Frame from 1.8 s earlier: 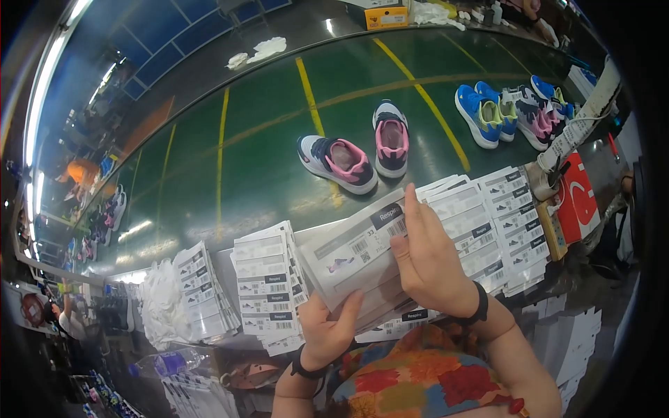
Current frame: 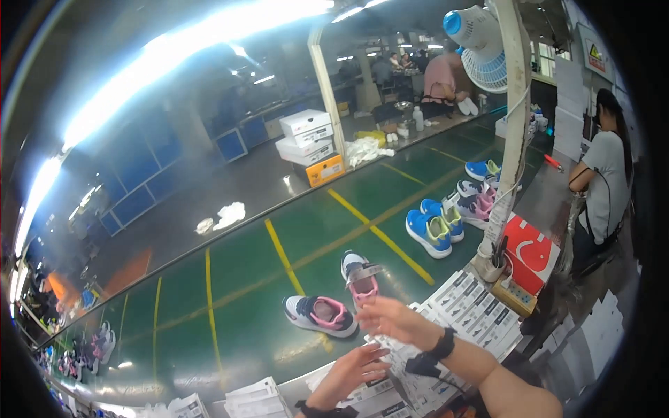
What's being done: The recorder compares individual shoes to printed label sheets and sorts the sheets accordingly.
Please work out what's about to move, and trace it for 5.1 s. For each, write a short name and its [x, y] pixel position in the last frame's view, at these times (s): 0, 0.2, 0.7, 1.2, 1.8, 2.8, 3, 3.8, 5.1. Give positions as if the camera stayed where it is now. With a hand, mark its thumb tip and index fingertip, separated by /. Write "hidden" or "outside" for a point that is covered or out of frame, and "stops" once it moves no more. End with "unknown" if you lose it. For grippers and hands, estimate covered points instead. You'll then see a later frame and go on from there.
left hand: [357, 358]/[374, 356] [347, 333]/[377, 331] [356, 334]/[376, 331] stops
right hand: [365, 303]/[362, 298] [375, 310]/[365, 314] [368, 318]/[359, 322] [367, 321]/[359, 324] stops

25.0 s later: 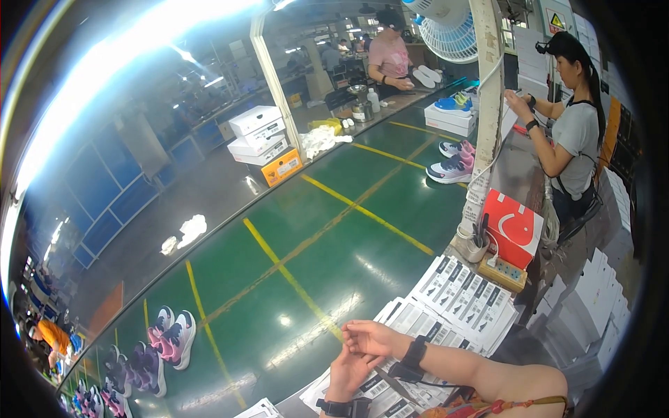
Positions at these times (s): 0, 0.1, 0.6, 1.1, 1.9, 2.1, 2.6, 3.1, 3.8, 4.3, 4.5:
left hand: [343, 342]/[363, 335] [344, 342]/[362, 334] [354, 345]/[363, 346] [361, 355]/[362, 340] [365, 355]/[365, 340] [355, 350]/[364, 339] stops

